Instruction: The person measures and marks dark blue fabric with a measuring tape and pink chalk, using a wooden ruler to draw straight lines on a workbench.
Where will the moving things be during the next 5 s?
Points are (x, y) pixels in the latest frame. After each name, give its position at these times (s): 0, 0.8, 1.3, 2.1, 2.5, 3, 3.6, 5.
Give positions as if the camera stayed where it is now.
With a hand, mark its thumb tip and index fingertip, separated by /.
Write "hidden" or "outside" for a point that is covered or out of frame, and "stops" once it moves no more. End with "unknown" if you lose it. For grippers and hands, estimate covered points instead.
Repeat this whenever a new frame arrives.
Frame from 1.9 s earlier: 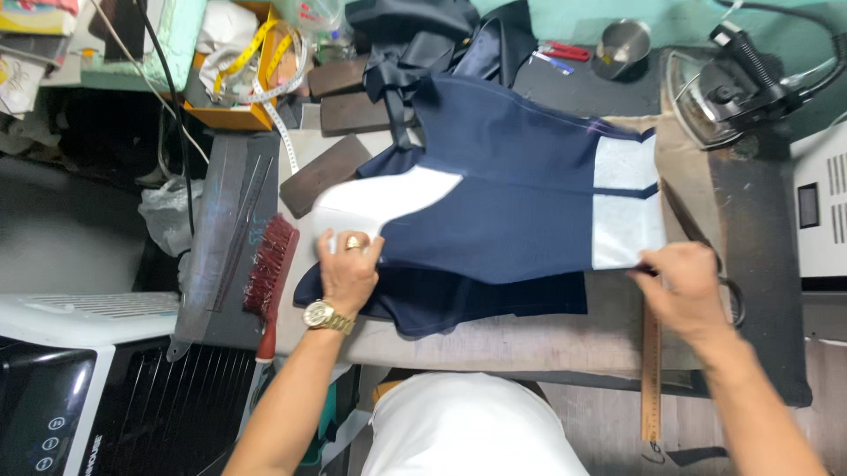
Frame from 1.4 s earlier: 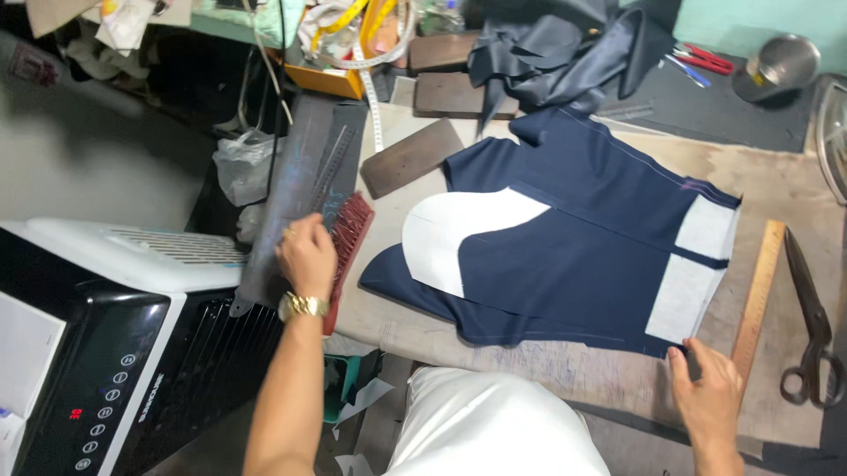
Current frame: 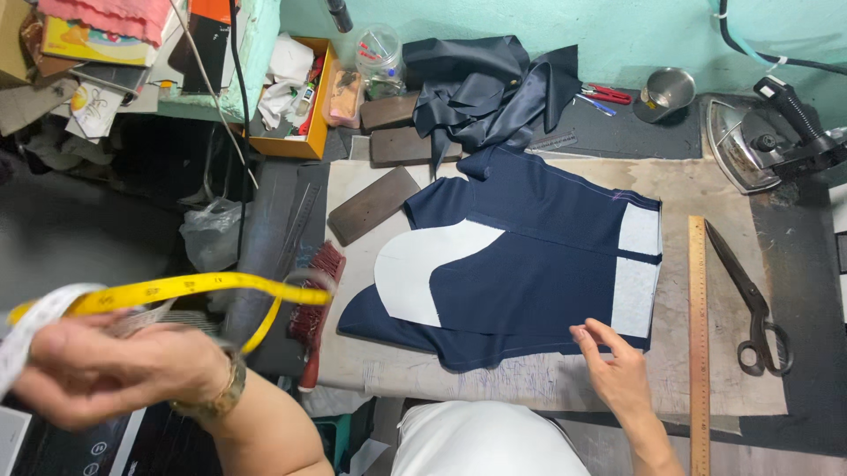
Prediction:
yellow and white measuring tape: (199, 284) (591, 401) (530, 381) (601, 374) (539, 398) (535, 342) (454, 340) (446, 267)
left hand: (96, 331)/(88, 356) (558, 382)/(551, 387) (517, 338)/(535, 306) (446, 353)/(433, 363) (518, 388)/(514, 395) (482, 377)/(485, 382) (431, 341)/(431, 343) (364, 268)/(365, 255)
right hand: (577, 333)/(577, 321) (605, 432)/(609, 407) (549, 337)/(536, 341) (845, 363)/(844, 387) (523, 396)/(520, 382) (533, 364)/(537, 324) (439, 346)/(449, 319) (445, 265)/(451, 280)

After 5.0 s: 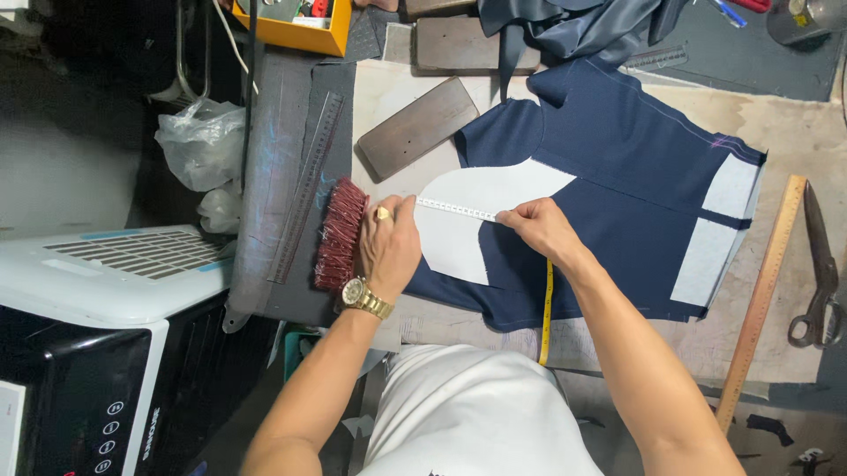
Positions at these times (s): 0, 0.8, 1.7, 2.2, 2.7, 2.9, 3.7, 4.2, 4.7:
yellow and white measuring tape: (510, 222) (507, 223) (654, 262) (683, 273) (685, 274) (682, 274) (684, 270) (680, 270) (622, 257)
left hand: (412, 218)/(413, 202) (450, 248)/(435, 218) (459, 249)/(446, 218) stops
right hand: (504, 216)/(511, 236) (508, 222)/(515, 237) (665, 268)/(660, 271) (746, 292)/(753, 304) (754, 293)/(771, 293) (765, 292)/(744, 274) (763, 288)/(742, 275) (758, 287)/(748, 292) (679, 295)/(677, 283)

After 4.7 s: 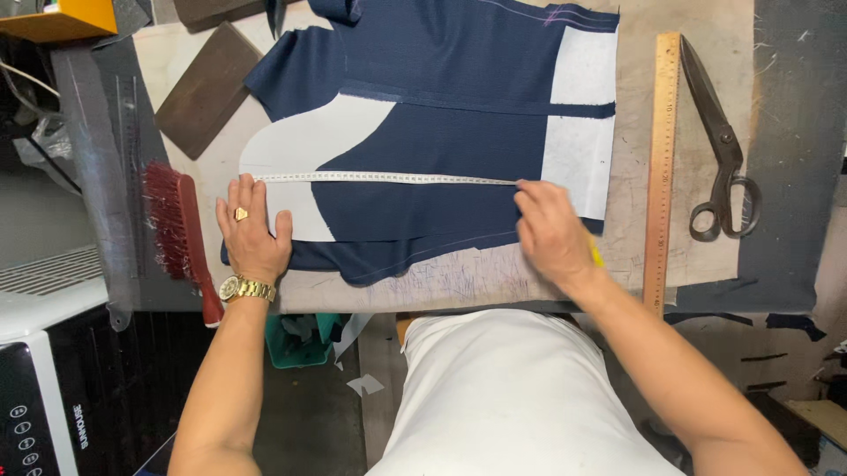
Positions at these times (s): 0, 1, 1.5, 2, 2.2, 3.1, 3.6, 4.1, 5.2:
yellow and white measuring tape: (457, 180) (417, 207) (465, 217) (440, 225) (426, 219) (367, 257) (372, 273) (349, 270) (379, 177)
left hand: (289, 212)/(263, 183) (283, 212)/(259, 184) (285, 210)/(264, 183) (284, 210)/(262, 184) (283, 209)/(262, 182) (274, 211)/(249, 184) (263, 207)/(238, 182) (254, 205)/(231, 179) (266, 206)/(243, 180)
right hand: (526, 208)/(519, 196) (448, 218)/(459, 201) (546, 231)/(574, 224) (561, 232)/(581, 227) (482, 218)/(486, 211) (337, 196)/(343, 180) (281, 183)/(292, 182) (260, 174)/(278, 180) (387, 180)/(403, 187)

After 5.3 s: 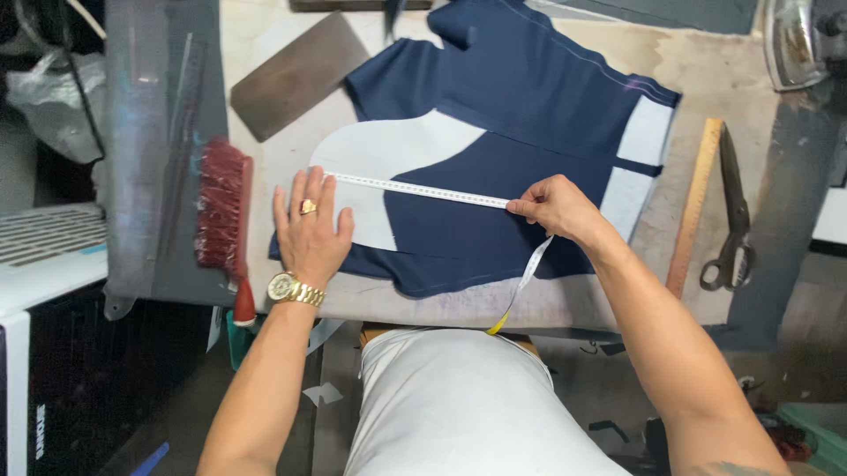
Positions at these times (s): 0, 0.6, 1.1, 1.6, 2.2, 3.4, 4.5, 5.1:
yellow and white measuring tape: (506, 204) (550, 217) (557, 216) (587, 223) (590, 220) (587, 220) (593, 222) (599, 224)
left hand: (346, 208)/(331, 177) (351, 208)/(339, 179) (481, 201)/(492, 190) (569, 228)/(577, 220) (565, 230)/(582, 220) stops
right hand: (511, 206)/(519, 213) (574, 220)/(584, 228) (581, 219)/(590, 228) (615, 235)/(619, 243) (652, 241)/(654, 246) (667, 241)/(651, 234) (667, 237)/(656, 216) (681, 245)/(677, 216)

